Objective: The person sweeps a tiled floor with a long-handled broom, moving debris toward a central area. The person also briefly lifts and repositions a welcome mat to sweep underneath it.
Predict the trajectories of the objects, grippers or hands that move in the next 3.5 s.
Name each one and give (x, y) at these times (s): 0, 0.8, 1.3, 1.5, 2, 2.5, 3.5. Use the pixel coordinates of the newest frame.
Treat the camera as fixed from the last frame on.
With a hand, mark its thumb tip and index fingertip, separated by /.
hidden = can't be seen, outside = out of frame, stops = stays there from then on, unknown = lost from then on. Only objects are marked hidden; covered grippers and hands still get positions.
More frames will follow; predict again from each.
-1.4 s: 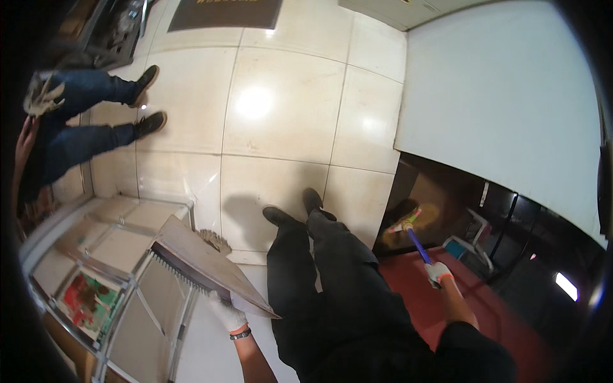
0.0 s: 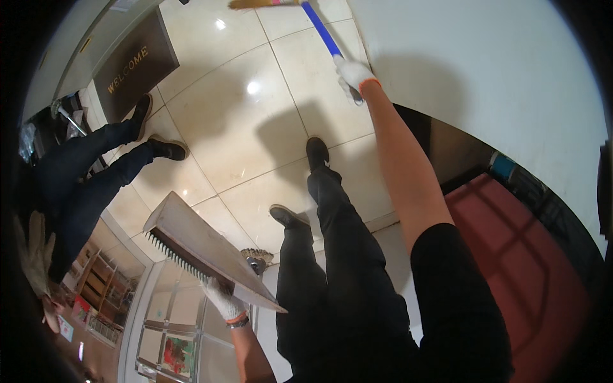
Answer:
broom with blue handle: (308, 10) (404, 173) (213, 47) outside (344, 53) (424, 126) (553, 195)
gray dustpan: (206, 249) (193, 241) (146, 297) (160, 297) (147, 270) (138, 280) (536, 129)
left hand: (207, 273)/(208, 260) (205, 285)/(185, 278) (171, 323)/(164, 316) (179, 321)/(178, 310) (160, 290)/(163, 272) (160, 306)/(163, 283) (540, 119)/(522, 81)
right hand: (337, 64)/(342, 86) (431, 172)/(438, 179) (321, 68)/(335, 88) (267, 13)/(282, 31) (232, 10)/(239, 11) (456, 174)/(455, 173) (525, 239)/(521, 246)

